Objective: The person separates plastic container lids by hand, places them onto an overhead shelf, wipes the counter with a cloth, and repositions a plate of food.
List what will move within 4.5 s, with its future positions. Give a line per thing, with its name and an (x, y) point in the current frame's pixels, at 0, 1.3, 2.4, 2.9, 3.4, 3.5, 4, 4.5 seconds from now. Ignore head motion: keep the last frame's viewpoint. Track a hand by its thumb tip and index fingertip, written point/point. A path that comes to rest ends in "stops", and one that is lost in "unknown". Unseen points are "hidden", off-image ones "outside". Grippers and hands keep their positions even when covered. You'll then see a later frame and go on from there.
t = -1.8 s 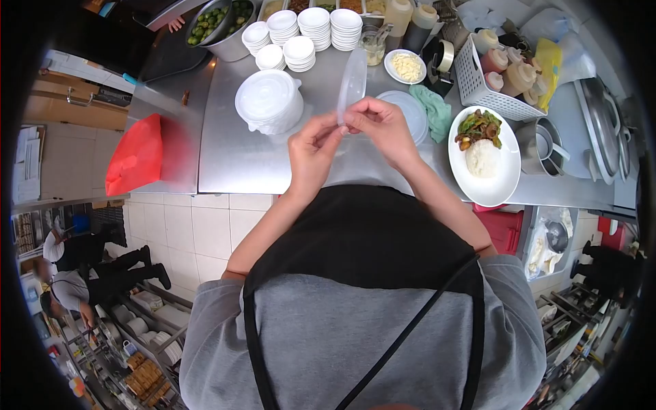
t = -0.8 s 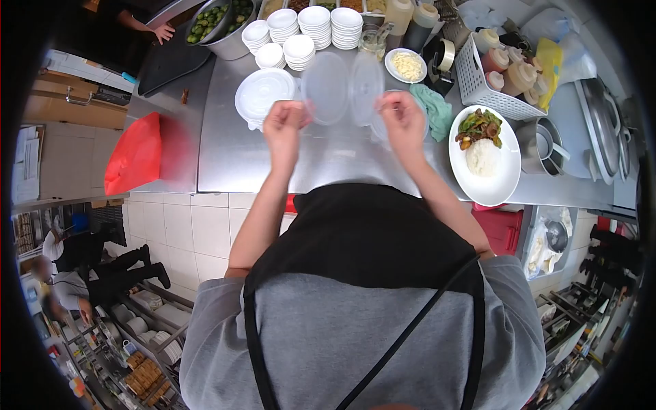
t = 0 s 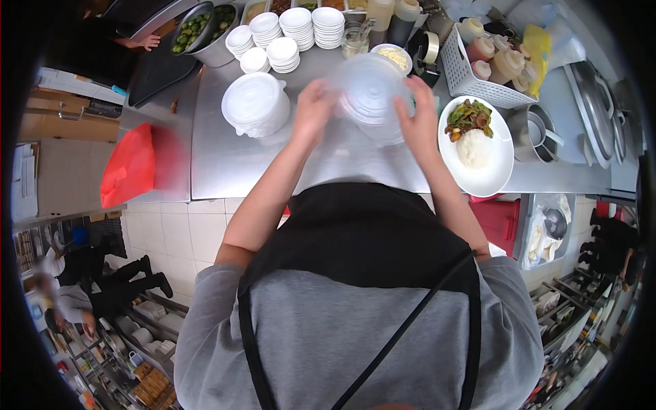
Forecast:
tall stack of translucent plastic lids: (255, 104) (255, 104) (255, 104) (255, 104) (260, 107) (272, 108) (257, 97) (257, 97)
left hand: (341, 91)/(338, 82) (354, 133)/(350, 106) (288, 99)/(299, 81) (221, 133)/(224, 126) (243, 103)/(238, 96) (261, 102)/(256, 93) (277, 118)/(272, 110) (276, 123)/(276, 115)
right hand: (399, 97)/(404, 85) (396, 134)/(407, 114) unknown

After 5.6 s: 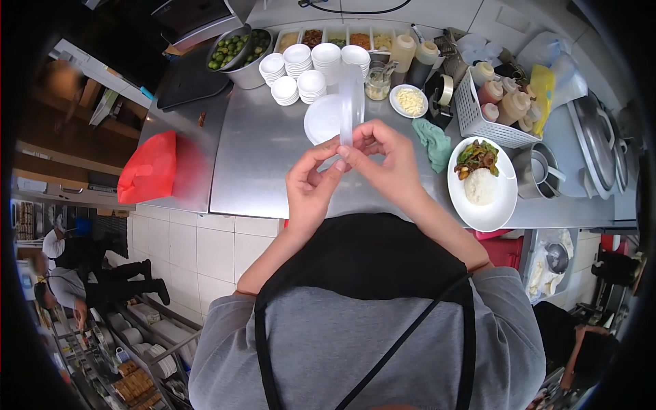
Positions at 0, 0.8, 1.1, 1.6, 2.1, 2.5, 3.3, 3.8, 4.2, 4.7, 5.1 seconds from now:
small bunch of clear plastic lids: (351, 104) (351, 101) (348, 105) (351, 107) (338, 117) (307, 125) (343, 123) (346, 124) (343, 121) (325, 120) (352, 133)
clear plastic lid: hidden hidden hidden hidden hidden (404, 123) (397, 145) (397, 145) (397, 145) hidden hidden
clear plastic lid: hidden hidden hidden hidden hidden hidden hidden hidden (358, 126) (393, 142) (392, 145)
left hand: (338, 163)/(341, 146) (321, 150)/(328, 131) (318, 149)/(331, 136) (335, 149)/(336, 142) (336, 144)/(336, 147) (289, 140)/(293, 145) (342, 155)/(345, 151) (344, 155)/(345, 152) (345, 146)/(346, 142) (300, 138)/(305, 139) (331, 153)/(337, 155)
right hand: (343, 150)/(352, 144) (332, 158)/(344, 147) (334, 160)/(343, 148) (344, 148)/(349, 142) (351, 147)/(354, 143) (405, 148)/(406, 144) (352, 154)/(355, 147) (351, 153)/(357, 147) (369, 139)/(372, 132) (381, 159)/(381, 156) (352, 166)/(355, 156)

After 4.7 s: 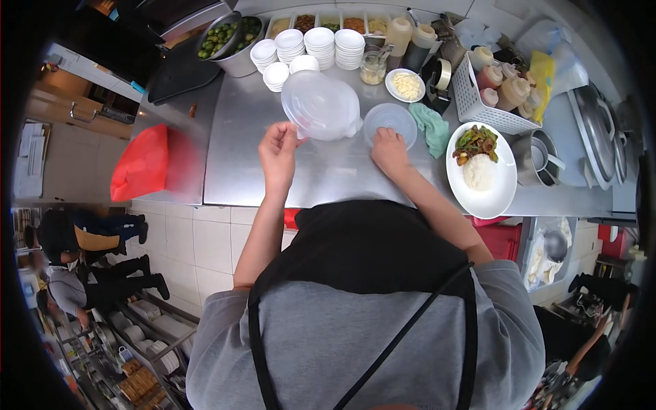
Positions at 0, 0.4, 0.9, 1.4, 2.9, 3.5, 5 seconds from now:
small bunch of clear plastic lids: (319, 105) (347, 117) (350, 115) (348, 111) (343, 112) (331, 105) hidden
left hand: (293, 125)/(298, 125) (326, 139)/(332, 140) (334, 147)/(342, 143) (343, 156)/(346, 142) (338, 143)/(341, 140) (309, 127)/(311, 126) (298, 137)/(295, 130)
right hand: (378, 145)/(377, 141) (348, 151)/(351, 142) (347, 153)/(348, 139) (349, 152)/(349, 142) (352, 144)/(353, 138) (377, 127)/(381, 117) (343, 127)/(341, 122)

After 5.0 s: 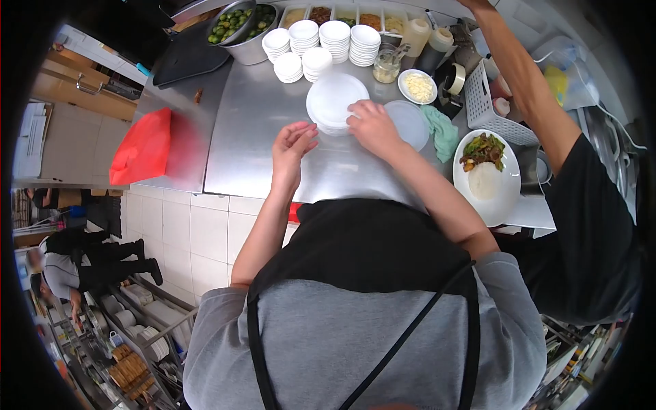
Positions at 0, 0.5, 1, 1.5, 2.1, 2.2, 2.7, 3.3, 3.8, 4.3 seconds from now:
bunch of clear plastic lids: hidden (326, 111) (350, 111) (357, 103) (358, 104) (357, 103) (359, 105) (361, 107) (359, 105) (351, 98)
left hand: (309, 131)/(306, 124) (297, 108)/(304, 101) (332, 145)/(329, 116) (347, 156)/(335, 125) (330, 152)/(333, 133) (329, 152)/(334, 133) (335, 157)/(339, 139) (328, 152)/(336, 142) (335, 146)/(333, 134) (338, 136)/(339, 132)
right hand: (355, 124)/(353, 119) (351, 136)/(349, 132) (347, 140)/(351, 130) (343, 156)/(358, 143) (349, 159)/(357, 151) (348, 159)/(358, 151) (348, 162)/(358, 151) (353, 158)/(357, 149) (349, 151)/(355, 142) (353, 141)/(356, 135)

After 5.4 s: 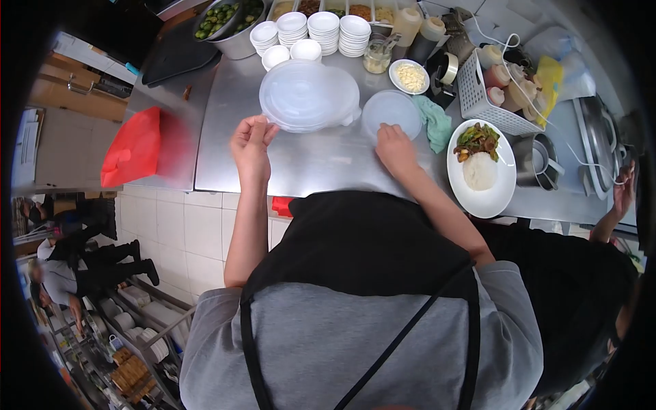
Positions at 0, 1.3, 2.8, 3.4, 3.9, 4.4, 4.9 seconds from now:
bunch of clear plastic lids: (306, 95) (308, 104) (351, 125) (342, 118) (345, 112) (304, 107) (325, 111)
clear plastic lid: hidden (417, 79) (395, 110) (395, 110) (395, 110) hidden hidden
clear plastic lid: hidden hidden hidden hidden (360, 109) (393, 111) (393, 111)
left hand: (259, 117)/(266, 118) (287, 121)/(289, 122) unknown
right hand: (382, 140)/(383, 134) (409, 113)/(412, 108) (354, 142)/(350, 134) (347, 140)/(350, 135) (370, 129)/(373, 127) (391, 147)/(388, 140) (388, 150)/(386, 146)

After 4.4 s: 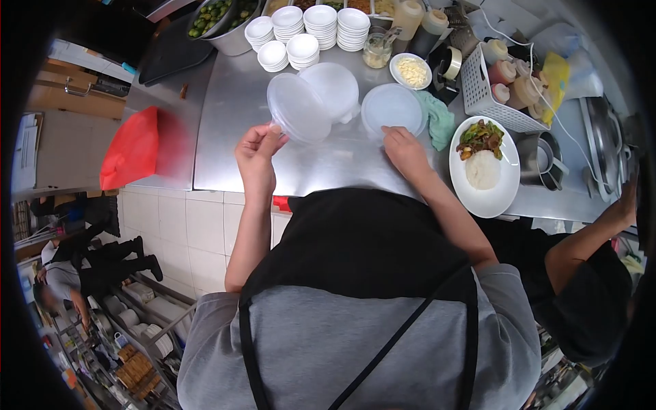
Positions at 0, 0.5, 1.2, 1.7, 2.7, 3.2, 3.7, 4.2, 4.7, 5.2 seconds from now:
bunch of clear plastic lids: (298, 108) (320, 112) (345, 118) (300, 108) (347, 116) (347, 115) (347, 112) (343, 110) (297, 113) (329, 114)
clear plastic lid: hidden hidden hidden (406, 89) (390, 113) (390, 113) (390, 113) (390, 113) (390, 113) hidden
clear plastic lid: hidden hidden hidden hidden hidden hidden hidden hidden (396, 74) (393, 110)
left hand: (273, 127)/(277, 126) (296, 131)/(300, 131) (340, 150)/(343, 147) (281, 132)/(283, 132) (332, 153)/(339, 146) (335, 159)/(339, 153) unknown
right hand: (391, 146)/(388, 138) (388, 149)/(386, 144) (344, 150)/(350, 138) (401, 128)/(403, 122) (343, 157)/(344, 148) (349, 156)/(347, 150) (348, 156)/(347, 151) (344, 149)/(348, 143) (401, 116)/(403, 109) (339, 159)/(340, 153)

